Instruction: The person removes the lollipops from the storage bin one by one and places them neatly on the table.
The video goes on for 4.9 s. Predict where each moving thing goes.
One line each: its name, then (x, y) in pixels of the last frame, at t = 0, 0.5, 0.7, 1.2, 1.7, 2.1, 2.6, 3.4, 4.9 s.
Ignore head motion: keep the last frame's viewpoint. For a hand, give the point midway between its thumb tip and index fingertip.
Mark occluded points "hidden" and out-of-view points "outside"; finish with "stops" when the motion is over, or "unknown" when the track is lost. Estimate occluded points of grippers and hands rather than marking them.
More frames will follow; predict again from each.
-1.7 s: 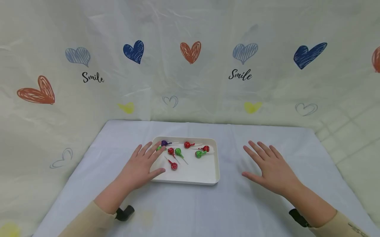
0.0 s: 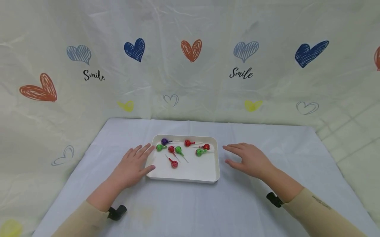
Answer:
green lollipop: (200, 152) (200, 152) (200, 152) (200, 152) (200, 152) (200, 152) (199, 153) (199, 156) (216, 146)
right hand: (230, 156) (223, 150) (220, 149) (214, 148) (208, 152) (204, 152) (202, 155) (202, 158) (221, 146)

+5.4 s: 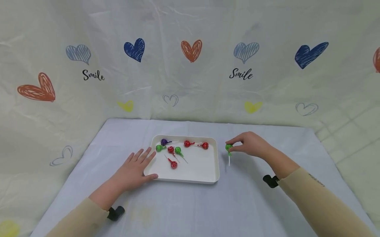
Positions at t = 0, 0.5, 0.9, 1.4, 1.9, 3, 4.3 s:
green lollipop: (229, 149) (228, 159) (225, 164) (226, 163) (225, 164) (227, 168) (227, 168)
right hand: (233, 149) (233, 159) (230, 164) (231, 164) (231, 163) (214, 153) (181, 164)

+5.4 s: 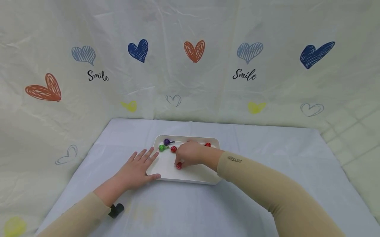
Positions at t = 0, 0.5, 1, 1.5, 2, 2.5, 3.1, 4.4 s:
red lollipop: (179, 165) (185, 167) (193, 165) (194, 164) (195, 165) (196, 166) (196, 165) (200, 161)
right hand: (183, 168) (189, 170) (197, 169) (198, 166) (199, 167) (199, 168) (199, 169) (203, 162)

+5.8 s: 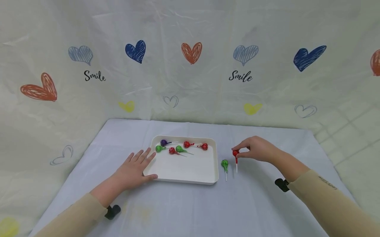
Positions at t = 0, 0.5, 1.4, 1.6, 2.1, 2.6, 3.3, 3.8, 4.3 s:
red lollipop: (236, 155) (236, 162) (233, 165) stops
right hand: (240, 155) (240, 162) (237, 165) (237, 165) (237, 160) (230, 154) (210, 148) stops

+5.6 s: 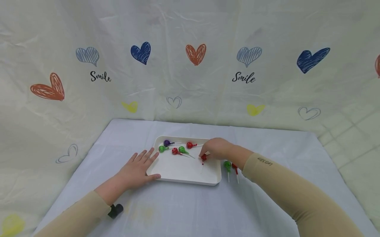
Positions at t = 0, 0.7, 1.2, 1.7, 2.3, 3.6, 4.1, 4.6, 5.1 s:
red lollipop: (204, 158) (204, 158) (204, 157) (204, 159) (205, 153) (244, 158) (244, 165) stops
right hand: (208, 160) (210, 157) (209, 159) (208, 159) (209, 154) (249, 159) (249, 164) (247, 165) (246, 159)

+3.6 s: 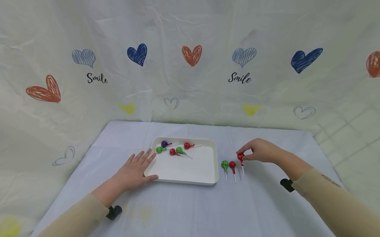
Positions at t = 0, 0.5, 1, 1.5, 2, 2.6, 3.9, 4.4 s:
red lollipop: (241, 157) (241, 165) (239, 165) (240, 165) (240, 165) (240, 165) hidden hidden
right hand: (245, 158) (246, 164) (244, 164) (243, 158) (233, 152) (212, 145) (192, 148) (194, 150)

